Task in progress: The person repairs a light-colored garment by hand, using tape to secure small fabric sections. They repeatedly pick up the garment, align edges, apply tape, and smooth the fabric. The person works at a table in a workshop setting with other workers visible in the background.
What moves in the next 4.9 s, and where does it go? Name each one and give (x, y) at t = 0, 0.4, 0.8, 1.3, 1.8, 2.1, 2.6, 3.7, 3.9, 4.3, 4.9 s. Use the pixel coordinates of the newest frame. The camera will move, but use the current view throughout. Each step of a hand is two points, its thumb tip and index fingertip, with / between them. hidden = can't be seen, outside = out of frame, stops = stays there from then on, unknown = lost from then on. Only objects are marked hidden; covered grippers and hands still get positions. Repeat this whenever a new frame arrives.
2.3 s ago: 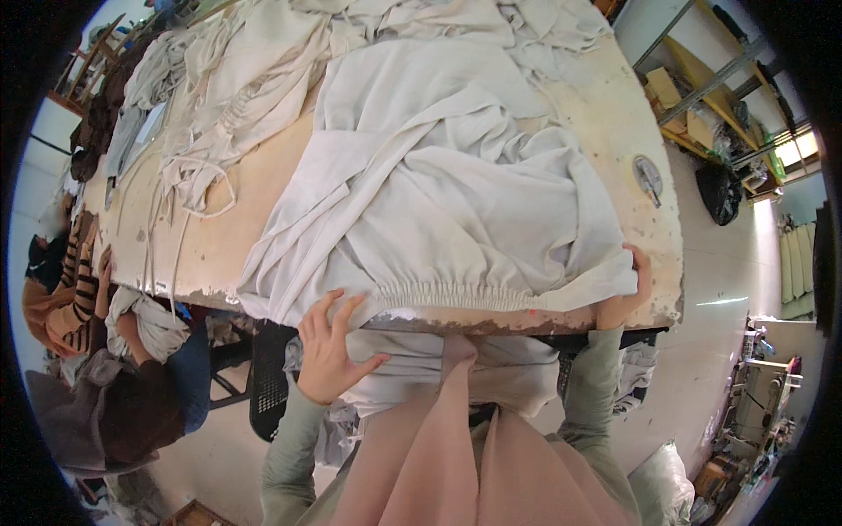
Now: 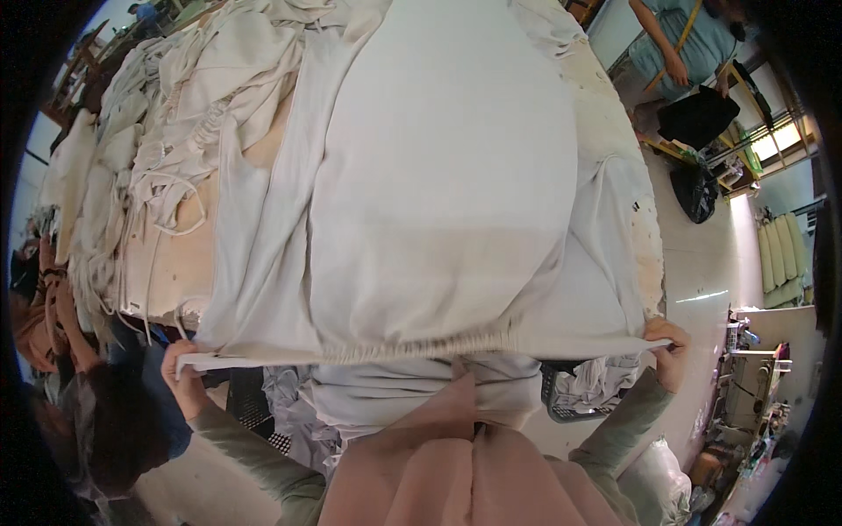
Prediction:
light gray skirt with elastic waistband and ties: (434, 217) (445, 192) (439, 202) (464, 201) (464, 107) (432, 182) (458, 126) (453, 116) (453, 117) (490, 107) (477, 118)
left hand: (198, 354)/(199, 341) (243, 242)/(242, 241) (234, 242)/(234, 243) (223, 242)/(224, 247) (113, 226)/(108, 214) (160, 253)/(159, 247) (479, 178)/(481, 153) (465, 189)/(461, 181) (467, 191)/(462, 180) (340, 139)/(354, 113) (290, 129)/(294, 115)
right hand: (643, 329)/(641, 316) (644, 249)/(646, 249) (646, 248)/(644, 249) (651, 255)/(645, 255) (689, 245)/(692, 236) (608, 291)/(603, 278) (516, 171)/(520, 149) (474, 180)/(480, 180) (491, 167)/(485, 177) (665, 195)/(658, 219) (690, 269)/(671, 280)

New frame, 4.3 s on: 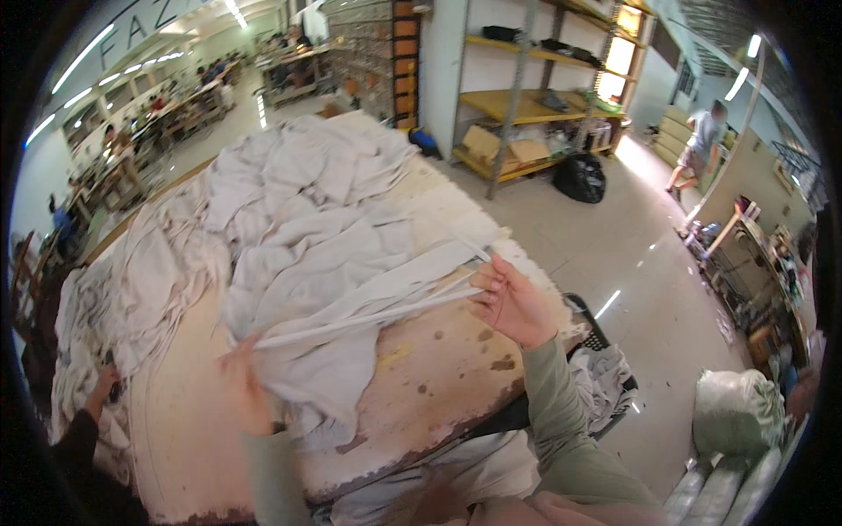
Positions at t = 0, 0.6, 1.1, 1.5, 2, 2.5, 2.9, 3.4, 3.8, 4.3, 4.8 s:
light gray skirt with elastic waistband and ties: (322, 296) (327, 301) (312, 309) (311, 306) (308, 308) (315, 301) (299, 308) (298, 301) stops
left hand: (249, 360)/(248, 338) (217, 357)/(215, 344) (177, 375)/(176, 362) (164, 383)/(161, 369) (167, 382)/(166, 371) (351, 363)/(364, 355) (346, 359)/(346, 346) (353, 357)/(355, 350) (358, 362)/(360, 358) (346, 354)/(357, 354) (345, 355)/(348, 349)
right hand: (496, 256)/(501, 280) (576, 277)/(567, 299) (576, 289)/(553, 309) (564, 314)/(554, 320) (560, 310)/(560, 303) (383, 375)/(372, 369) (362, 350)/(355, 326) (361, 352)/(356, 345) (362, 349)/(363, 357) (362, 351)/(358, 348) (358, 354)/(355, 351)

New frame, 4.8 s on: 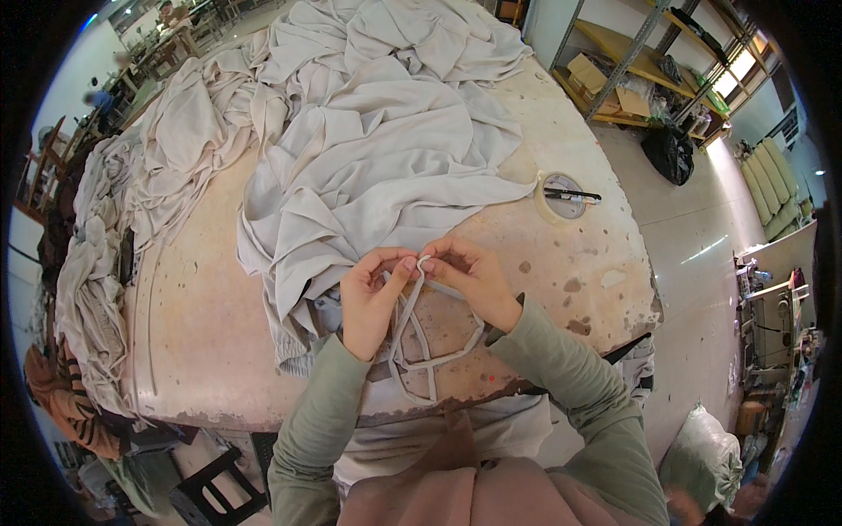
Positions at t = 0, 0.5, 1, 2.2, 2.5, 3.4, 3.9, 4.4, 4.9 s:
left hand: (411, 263)/(414, 254) (417, 269)/(415, 260) (419, 270)/(417, 261) (415, 266)/(415, 260) (433, 275)/(429, 262) (420, 269)/(419, 259) (420, 264)/(419, 255) (418, 267)/(399, 248) (429, 277)/(404, 259)
right hand: (426, 265)/(422, 259) (428, 267)/(426, 255) (431, 264)/(424, 262) (431, 259)/(425, 258) (441, 249)/(439, 249) (438, 256)/(436, 254) (430, 264)/(433, 255) (433, 262)/(434, 256) (435, 261)/(428, 265)

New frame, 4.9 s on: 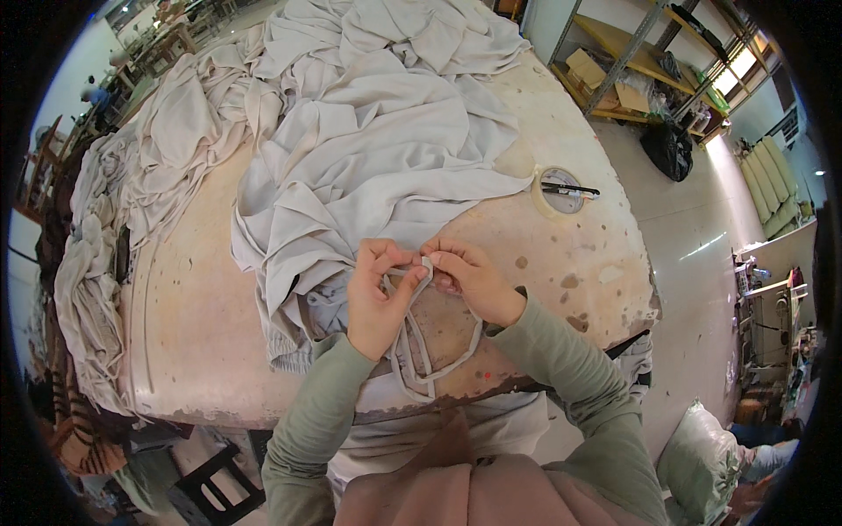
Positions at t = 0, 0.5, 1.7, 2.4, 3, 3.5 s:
light gray skirt with elastic waistband and ties: (362, 175) (358, 177) (358, 180) (354, 197) (348, 214) (357, 239)
left hand: (424, 272)/(399, 254) (415, 267)/(379, 253) (416, 265)/(402, 251) (316, 368)/(292, 355) (320, 374)/(294, 358) (311, 378)/(311, 370)
right hand: (430, 256)/(423, 260) (429, 259)/(429, 252) (448, 240)/(447, 236) (508, 278)/(519, 244) (622, 232)/(622, 217) (465, 330)/(448, 317)

